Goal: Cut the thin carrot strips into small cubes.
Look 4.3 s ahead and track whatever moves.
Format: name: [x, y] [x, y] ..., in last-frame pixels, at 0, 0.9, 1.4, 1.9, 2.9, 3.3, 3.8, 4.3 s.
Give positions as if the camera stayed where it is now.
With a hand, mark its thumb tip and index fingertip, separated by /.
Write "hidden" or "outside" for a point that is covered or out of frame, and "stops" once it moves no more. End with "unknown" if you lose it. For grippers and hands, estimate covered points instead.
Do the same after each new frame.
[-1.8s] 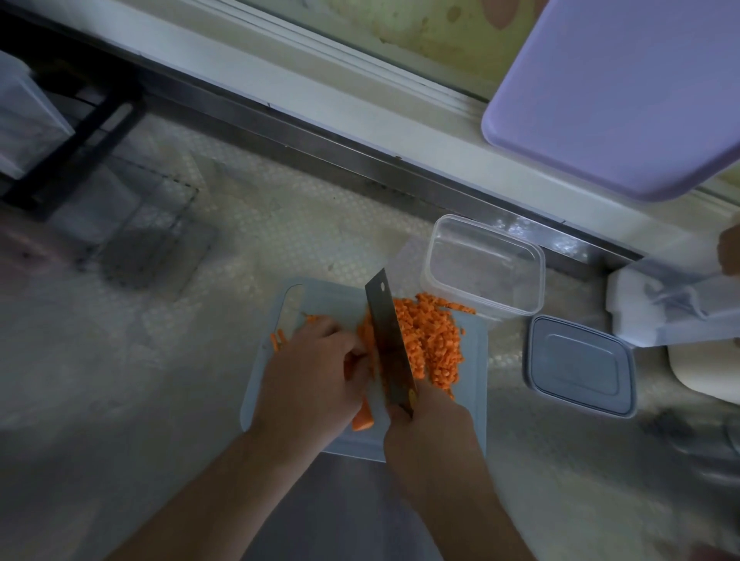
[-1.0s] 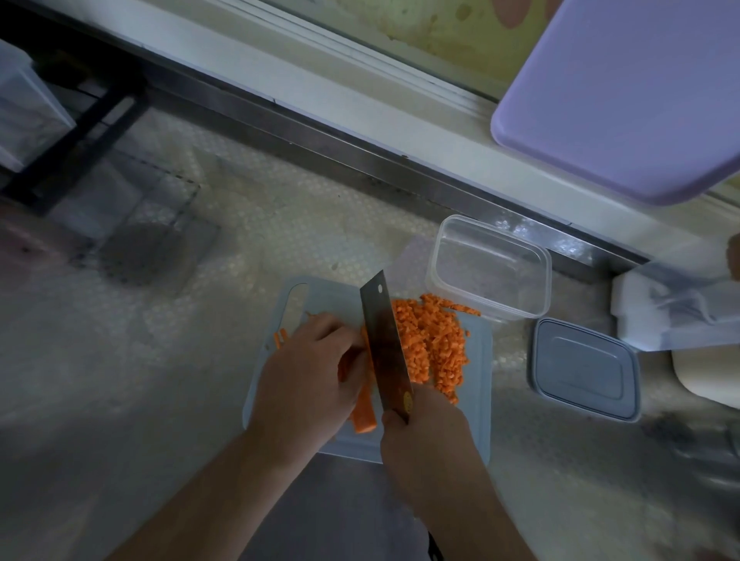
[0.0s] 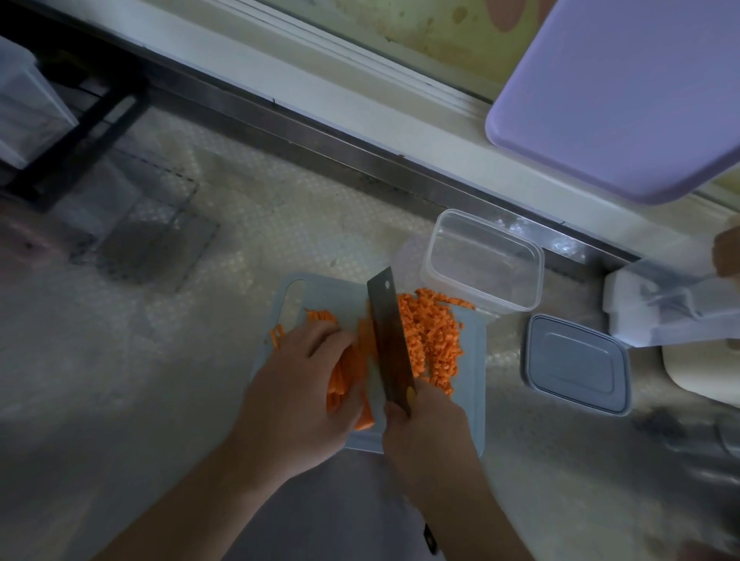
steel cleaver with black handle: [392, 344] [394, 343] [399, 345] [386, 343] [369, 337] [373, 318] [361, 333] [355, 315]
flat carrot slab: [355, 384] [358, 377] [361, 397] [353, 350] [350, 350] [350, 350] [350, 350] [344, 339]
left hand: [359, 383]/[355, 342] [375, 394]/[363, 342] [379, 436]/[368, 388] [351, 365]/[351, 355] [349, 361]/[345, 364] [348, 363]/[347, 362] [346, 361]/[341, 366] [344, 362]/[341, 366]
right hand: [393, 396]/[392, 390] [393, 396]/[387, 395] [397, 402]/[395, 407] [387, 395]/[384, 398] [377, 386]/[375, 404] [378, 375]/[368, 385] [371, 383]/[368, 394] [357, 370]/[350, 385]

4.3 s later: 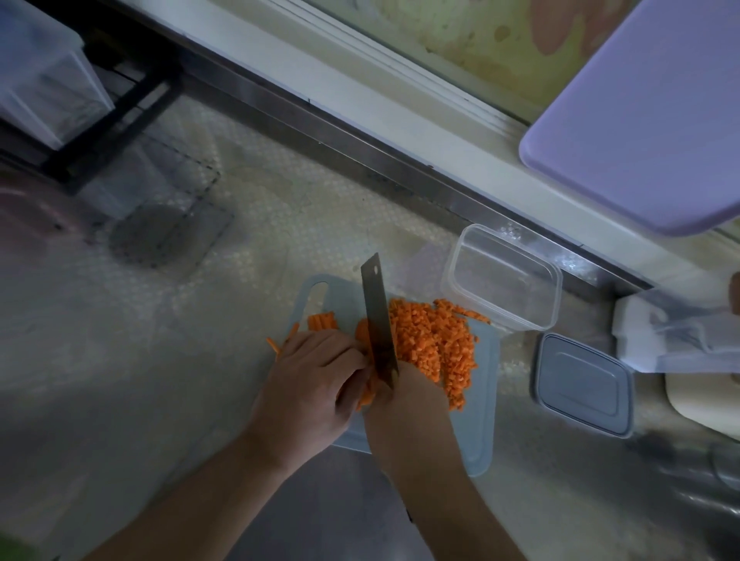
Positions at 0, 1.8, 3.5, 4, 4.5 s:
flat carrot slab: [365, 345] [366, 360] [364, 362] [369, 353] [362, 351]
right hand: [377, 377]/[372, 392] [389, 402]/[384, 410] [378, 404]/[383, 410] [392, 386]/[387, 400] [389, 393]/[382, 404]

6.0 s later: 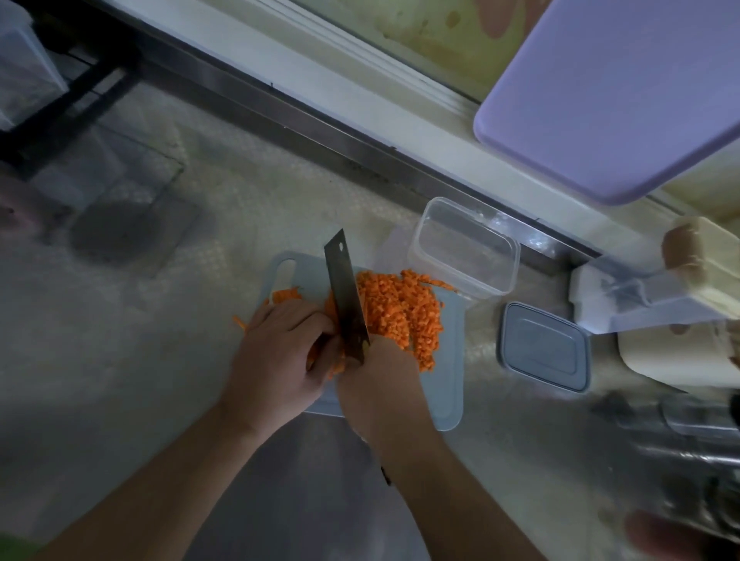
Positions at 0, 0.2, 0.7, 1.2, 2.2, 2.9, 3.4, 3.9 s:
steel cleaver with black handle: [347, 298] [353, 295] [335, 322] [328, 321] [331, 320] [336, 313] [375, 315] [428, 303]
bunch of thin carrot strips: [286, 297] [308, 348] [303, 324] [300, 319] [299, 321] [292, 336] [298, 337] [334, 315]
left hand: [332, 342]/[329, 340] [312, 337]/[319, 329] [310, 356]/[312, 358] [309, 355]/[311, 360] [312, 357]/[311, 349] [306, 346]/[304, 332] [288, 353]/[275, 336] [370, 311]/[294, 293]
right hand: [351, 355]/[345, 365] [361, 357]/[357, 373] [354, 375]/[348, 380] [347, 373]/[346, 378] [347, 373]/[342, 380] [340, 364]/[337, 380] [376, 365]/[380, 382] [416, 356]/[419, 365]

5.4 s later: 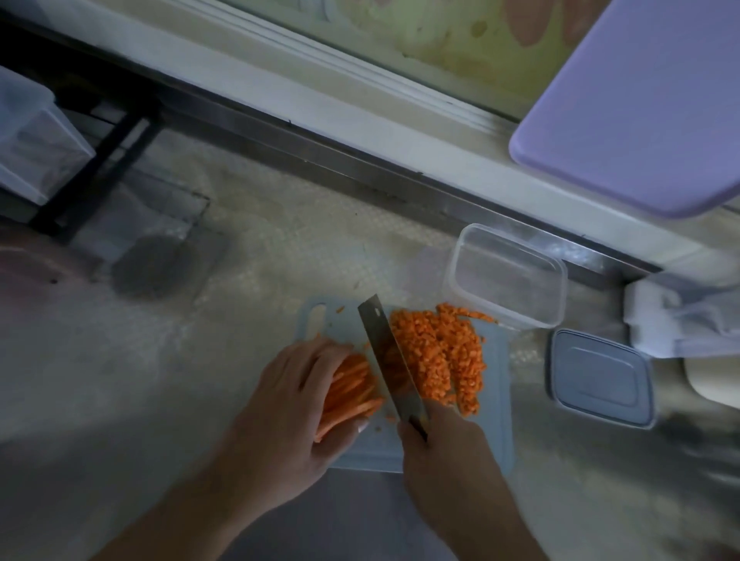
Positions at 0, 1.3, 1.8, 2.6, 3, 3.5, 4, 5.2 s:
steel cleaver with black handle: [392, 362] [378, 359] [381, 344] [368, 350] [378, 351] [364, 357] [368, 357] [368, 346]
left hand: [364, 420]/[351, 354] [349, 391]/[347, 389] [350, 392]/[347, 388] [349, 389]/[344, 391] [350, 394]/[346, 391] [349, 392]/[346, 392] [349, 393]/[343, 391] [347, 392]/[347, 376]
right hand: [402, 414]/[403, 419] [402, 411]/[399, 428] [397, 400]/[392, 419] [395, 417]/[390, 418] [404, 411]/[400, 434] [392, 429]/[383, 430] [391, 423]/[384, 443] [383, 406]/[376, 420]

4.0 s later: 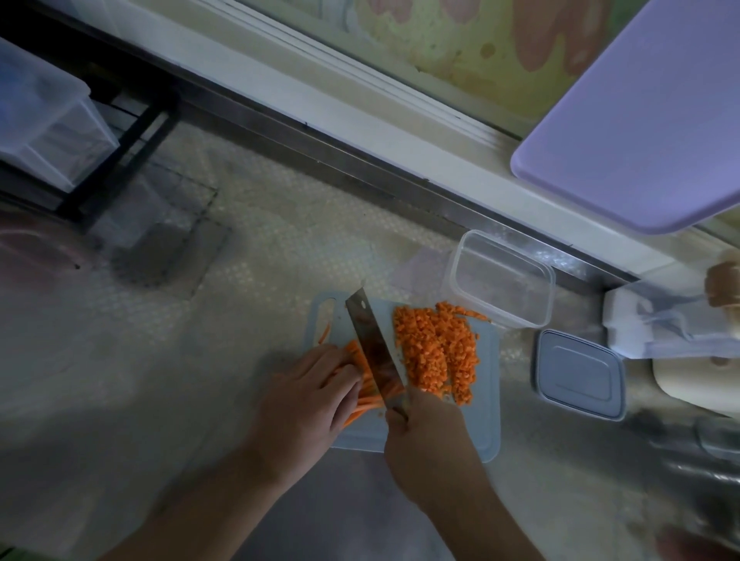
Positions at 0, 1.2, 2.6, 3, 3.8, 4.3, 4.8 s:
steel cleaver with black handle: [376, 348] [376, 339] [377, 350] [364, 350] [360, 352] [367, 357] [391, 352]
bunch of thin carrot strips: [361, 383] [358, 382] [357, 384] [355, 392] [353, 395] [341, 392] [350, 381]
small heap of diced carrot: hidden hidden hidden hidden [378, 355] [378, 355] [400, 356]
left hand: [357, 380]/[351, 379] [356, 380]/[355, 366] [350, 379]/[346, 380] [349, 377]/[339, 381] [348, 377]/[340, 383] [356, 404]/[357, 372] [363, 402]/[353, 370]
right hand: [395, 408]/[390, 426] [389, 394]/[382, 405] [396, 405]/[392, 422] [388, 407]/[381, 414] [382, 416]/[374, 419] [382, 414]/[377, 415] [401, 403]/[410, 407]

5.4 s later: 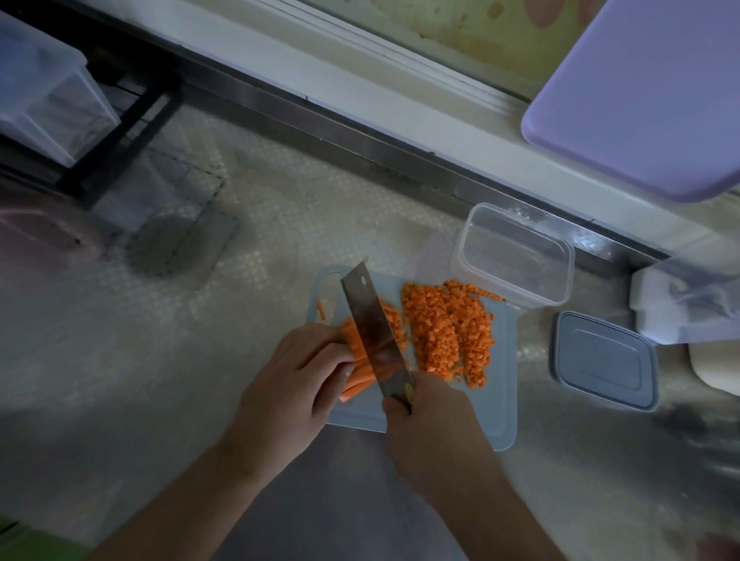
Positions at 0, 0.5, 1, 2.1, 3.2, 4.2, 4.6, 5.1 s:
steel cleaver with black handle: [377, 331] [362, 333] [374, 323] [364, 331] [368, 325] [356, 335] [360, 335] [353, 339]
bunch of thin carrot strips: [356, 362] [353, 363] [352, 360] [349, 364] [349, 364] [343, 366] stops
left hand: [344, 367]/[348, 359] [343, 360]/[341, 367] [345, 363]/[341, 368] [343, 365]/[341, 368] [344, 367]/[343, 363] [330, 364]/[333, 373] stops
right hand: [391, 391]/[394, 400] [387, 401]/[382, 397] [392, 389]/[385, 400] [378, 395]/[372, 403] [383, 390]/[383, 403] [377, 408]/[377, 411] [367, 398]/[354, 405] [374, 408]/[361, 408]

